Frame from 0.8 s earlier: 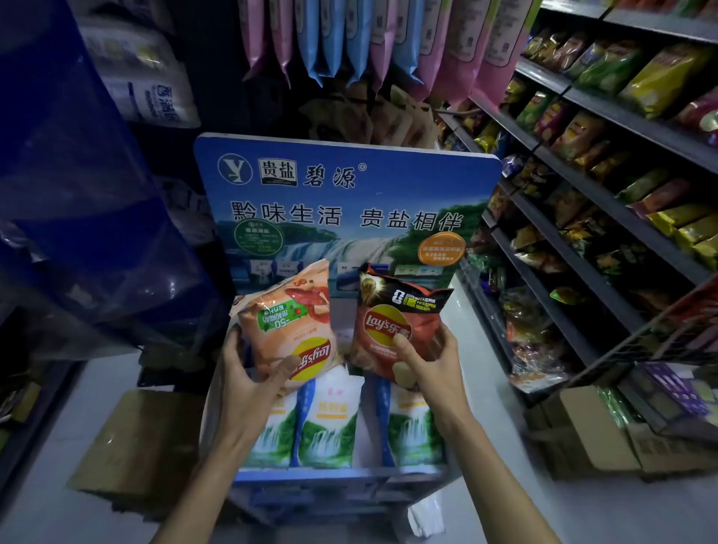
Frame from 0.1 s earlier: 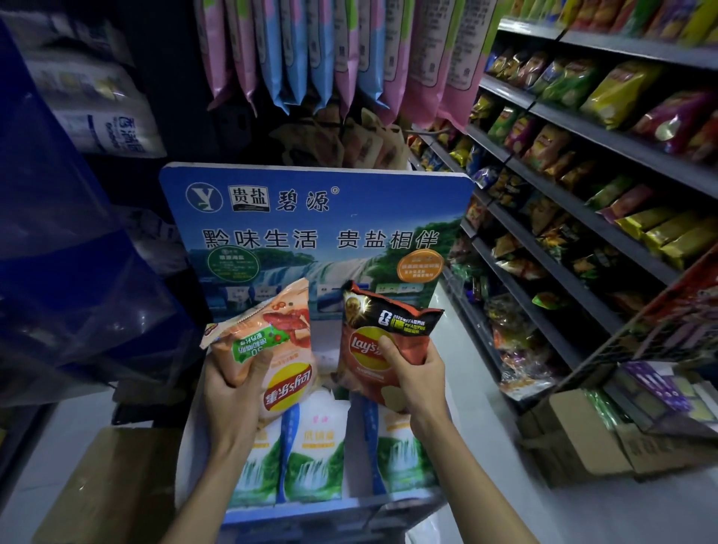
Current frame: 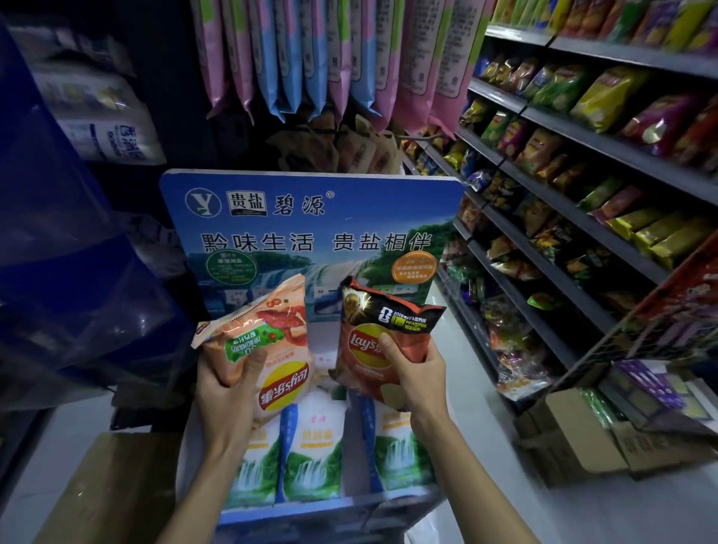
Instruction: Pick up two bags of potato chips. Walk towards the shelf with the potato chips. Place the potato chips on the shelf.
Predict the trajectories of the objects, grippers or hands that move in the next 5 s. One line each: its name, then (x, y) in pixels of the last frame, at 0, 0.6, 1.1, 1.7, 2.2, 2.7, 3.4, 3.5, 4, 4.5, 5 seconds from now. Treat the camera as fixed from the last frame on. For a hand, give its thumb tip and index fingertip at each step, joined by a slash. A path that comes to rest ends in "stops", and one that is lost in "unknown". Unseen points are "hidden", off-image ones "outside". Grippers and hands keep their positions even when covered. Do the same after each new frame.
peach-pink Lay's chip bag: (261, 348) (451, 281) (700, 231) (681, 160) (553, 101) (492, 74) (442, 49) (442, 48) (450, 48) (457, 53) (469, 54)
red and black Lay's chip bag: (381, 342) (587, 308) outside outside (612, 128) (541, 90) (481, 63) (479, 57) (477, 58) (476, 61) (483, 59)
left hand: (263, 352)/(237, 340) (445, 260)/(418, 245) outside/(625, 207) (715, 136)/(642, 149) (569, 81)/(528, 95) (499, 59)/(476, 72) (440, 38)/(435, 49) (439, 36)/(435, 49) (450, 39)/(450, 49) (458, 43)/(464, 58) (472, 40)/(478, 57)
right hand: (380, 339)/(392, 328) (621, 293)/(596, 283) outside outside (627, 111)/(614, 119) (548, 75)/(540, 88) (484, 54)/(486, 61) (479, 47)/(484, 57) (480, 53)/(487, 55) (480, 56)/(487, 61) (487, 52)/(494, 61)

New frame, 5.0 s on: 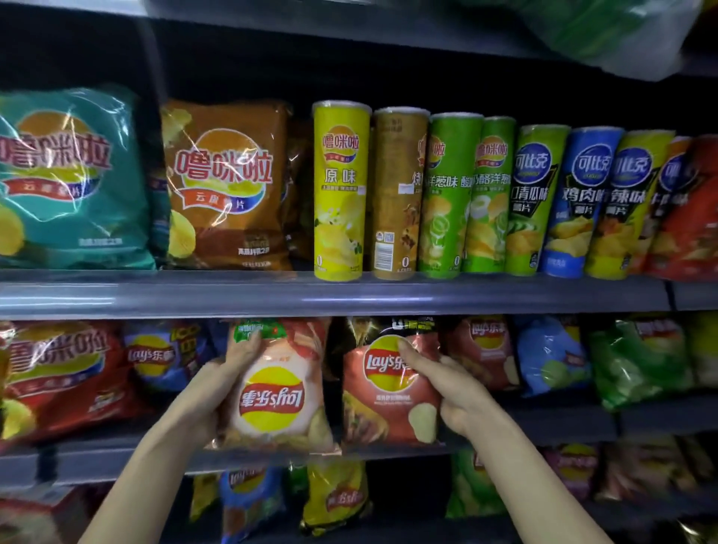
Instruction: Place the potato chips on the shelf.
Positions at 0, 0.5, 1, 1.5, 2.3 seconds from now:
peach-pink Lay's chip bag: (277, 381) (287, 359) (301, 368) stops
red and black Lay's chip bag: (390, 376) (393, 355) (395, 362) stops
left hand: (270, 341)/(270, 358) (266, 319)/(265, 327) (287, 333)/(284, 337) (291, 339)/(285, 343) (270, 355)/(242, 356)
right hand: (395, 352)/(398, 355) (398, 325)/(426, 321) (399, 340)/(405, 328) (401, 342)/(404, 332) (427, 356)/(440, 341)

